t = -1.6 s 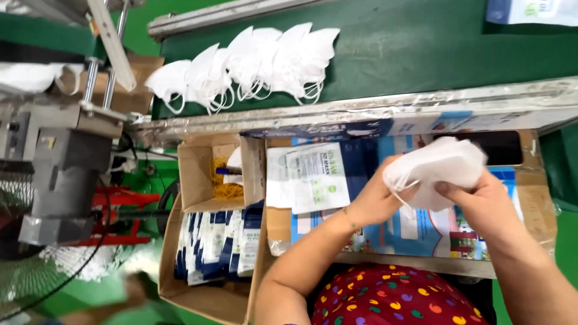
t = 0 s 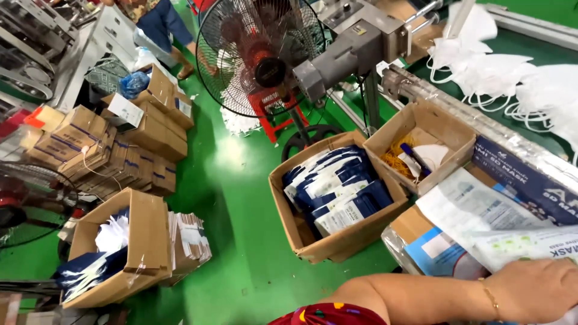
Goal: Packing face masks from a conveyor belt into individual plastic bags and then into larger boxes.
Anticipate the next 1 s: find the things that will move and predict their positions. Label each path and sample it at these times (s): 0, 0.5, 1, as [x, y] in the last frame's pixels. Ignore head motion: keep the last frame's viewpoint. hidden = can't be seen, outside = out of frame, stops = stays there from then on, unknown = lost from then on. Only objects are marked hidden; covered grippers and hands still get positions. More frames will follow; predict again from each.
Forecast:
white and navy plastic mask bag: [535, 250] [543, 248] [572, 279]

